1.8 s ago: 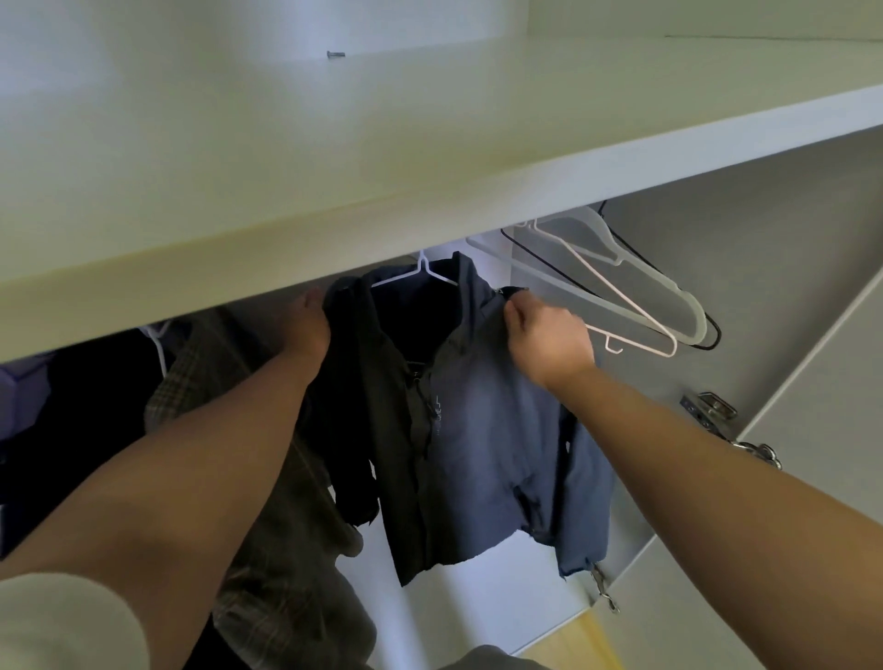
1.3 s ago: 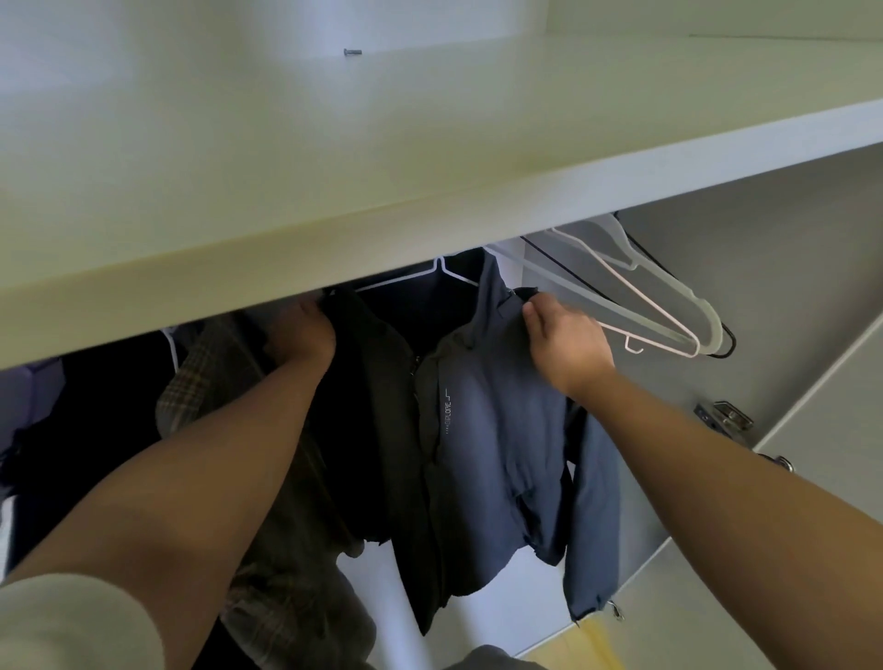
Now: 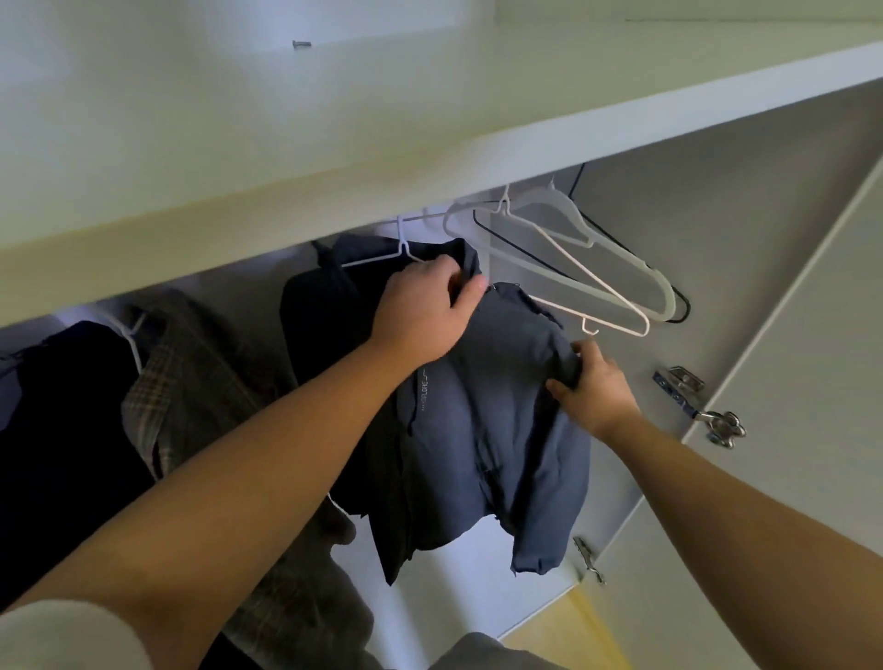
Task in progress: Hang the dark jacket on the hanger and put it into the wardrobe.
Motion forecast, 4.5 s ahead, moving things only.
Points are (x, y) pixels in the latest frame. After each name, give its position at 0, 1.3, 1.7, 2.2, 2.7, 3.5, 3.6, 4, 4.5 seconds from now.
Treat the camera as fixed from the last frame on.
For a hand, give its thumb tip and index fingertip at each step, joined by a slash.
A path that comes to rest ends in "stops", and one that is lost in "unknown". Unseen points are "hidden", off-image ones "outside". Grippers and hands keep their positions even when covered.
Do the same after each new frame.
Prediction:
dark jacket: (455, 414) (464, 422) (455, 414) (494, 413) (458, 408) (460, 412) (452, 411) (427, 405) (442, 405)
left hand: (482, 278)/(454, 291) (504, 324)/(504, 307) (509, 314)/(505, 304) (528, 282)/(501, 300) (497, 297)/(501, 310) (520, 303)/(512, 308) (522, 313)/(510, 316) (498, 339)/(500, 333) (496, 295)/(489, 288)
right hand: (549, 386)/(568, 356) (593, 411)/(587, 397) (557, 381)/(569, 393) (611, 323)/(620, 325) (593, 348)/(595, 365) (598, 365)/(592, 363) (589, 370)/(579, 359) (522, 378)/(524, 370) (510, 351)/(517, 345)

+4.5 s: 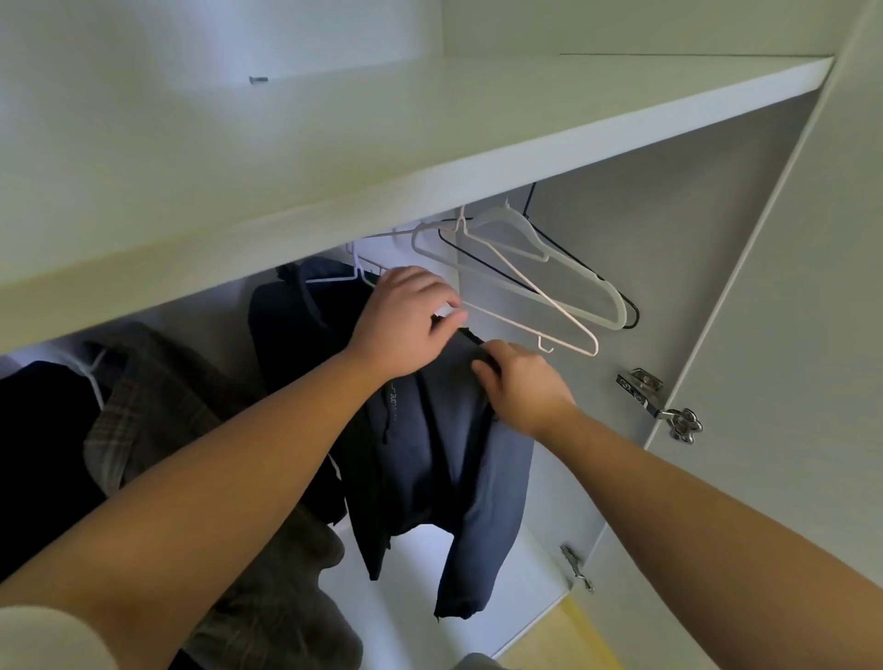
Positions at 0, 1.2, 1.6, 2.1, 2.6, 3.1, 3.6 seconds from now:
dark jacket: (414, 421) (387, 420) (371, 422) (360, 423) (363, 428) (344, 432) (374, 420)
left hand: (460, 311)/(453, 305) (270, 357)/(257, 343) (255, 383)/(230, 358) (214, 373)/(220, 356) (204, 364)/(223, 355) (204, 363)/(217, 351) (266, 343)/(274, 348)
right hand: (477, 364)/(484, 357) (378, 350)/(374, 314) (314, 342)/(347, 315) (318, 316)/(324, 314) (264, 307)/(302, 299) (276, 290)/(292, 298) (317, 303)/(330, 310)

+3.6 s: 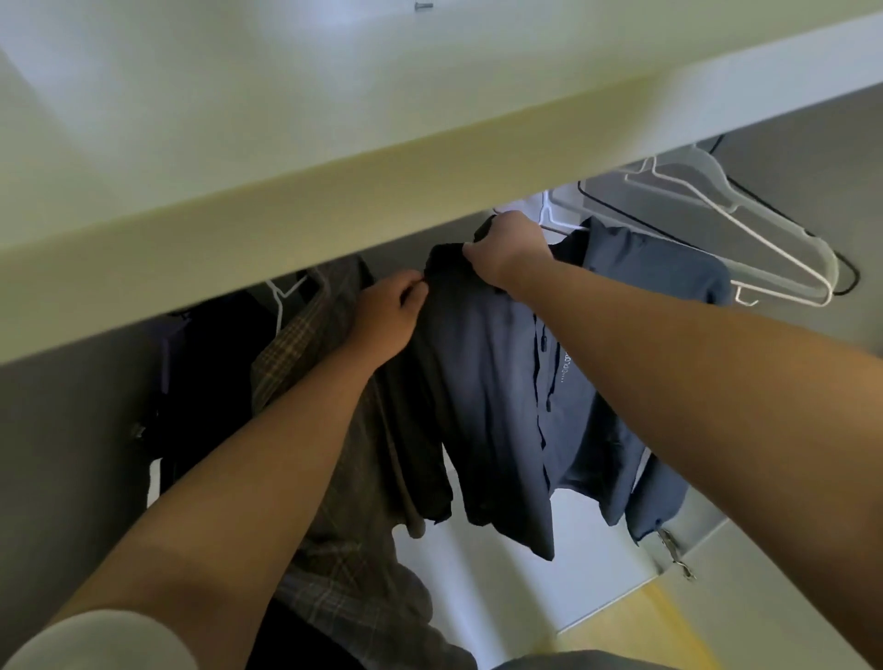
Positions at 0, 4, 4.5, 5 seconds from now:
dark jacket: (524, 373) hidden (563, 376) (554, 423)
white wire hanger: (548, 218) hidden (533, 226) (497, 248)

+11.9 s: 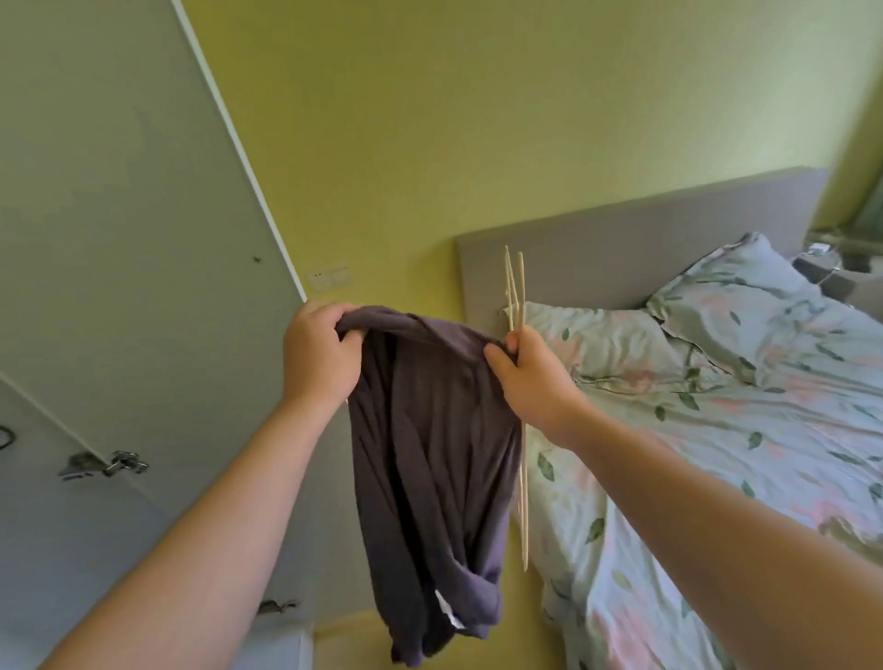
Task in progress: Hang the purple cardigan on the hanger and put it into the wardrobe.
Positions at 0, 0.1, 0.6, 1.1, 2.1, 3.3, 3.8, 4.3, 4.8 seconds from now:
pale pink hanger: (520, 401) (531, 404) (508, 435) (531, 437) (568, 422) (472, 395) (490, 440) (477, 447) (450, 465)
purple cardigan: (430, 463) (427, 460) (418, 461) (437, 461) (471, 494) (431, 510) (389, 520) (350, 524) (324, 503)
left hand: (348, 328)/(365, 315) (333, 317)/(350, 308) (378, 293)/(379, 301) (391, 320)/(378, 292) (334, 397)/(362, 372) (388, 420)/(376, 451) (374, 374)/(380, 387) (291, 382)/(284, 397) (311, 364)/(306, 401)
right hand: (489, 345)/(510, 358) (488, 344)/(514, 357) (436, 401)/(481, 387) (501, 387)/(512, 374) (500, 366)/(528, 346) (466, 339)/(475, 399) (470, 377)/(485, 422) (488, 394)/(525, 432) (453, 424)/(448, 409)

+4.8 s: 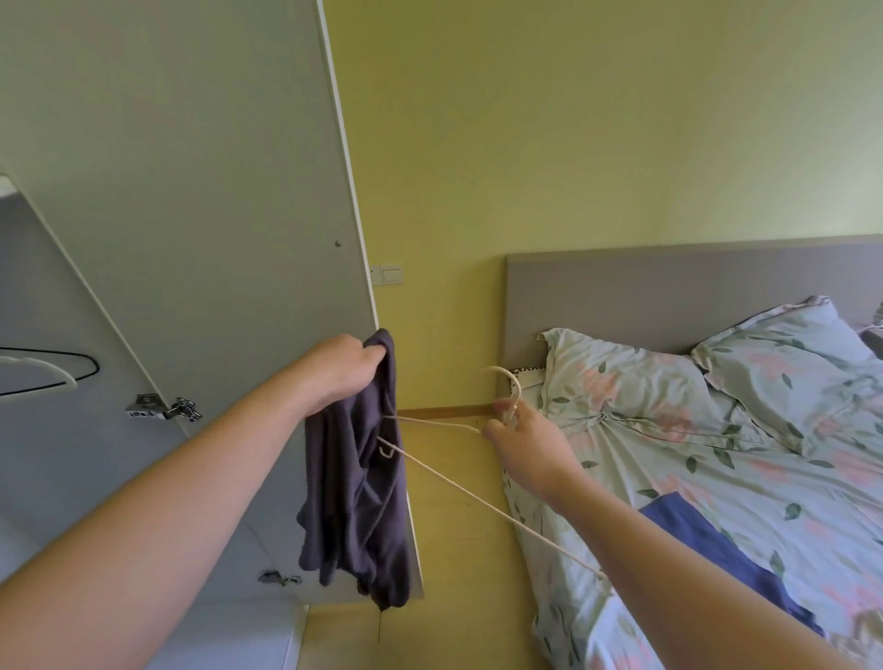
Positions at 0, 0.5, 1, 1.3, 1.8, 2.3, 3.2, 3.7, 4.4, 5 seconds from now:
pale pink hanger: (483, 463) (440, 501) (454, 472) (448, 482) (356, 482) (374, 439) (375, 462) (392, 474) (409, 458) (388, 447)
purple cardigan: (359, 477) (398, 510) (417, 502) (399, 520) (410, 515) (429, 536) (416, 512) (412, 531) (429, 516) (387, 503)
left hand: (370, 345)/(361, 378) (489, 378)/(482, 411) (460, 398)/(450, 349) (467, 390)/(463, 393) (408, 359)/(387, 387) (351, 311)/(345, 329) (408, 435)/(395, 402) (385, 413)/(419, 406) (408, 407)/(412, 409) (378, 390)/(381, 393)
right hand: (492, 423)/(488, 410) (452, 418)/(452, 431) (471, 406)/(461, 406) (442, 445)/(437, 430) (468, 452)/(473, 459) (511, 526)/(505, 519) (506, 375)/(517, 408) (530, 387)/(542, 412) (485, 405)/(503, 418) (542, 395)/(557, 423)

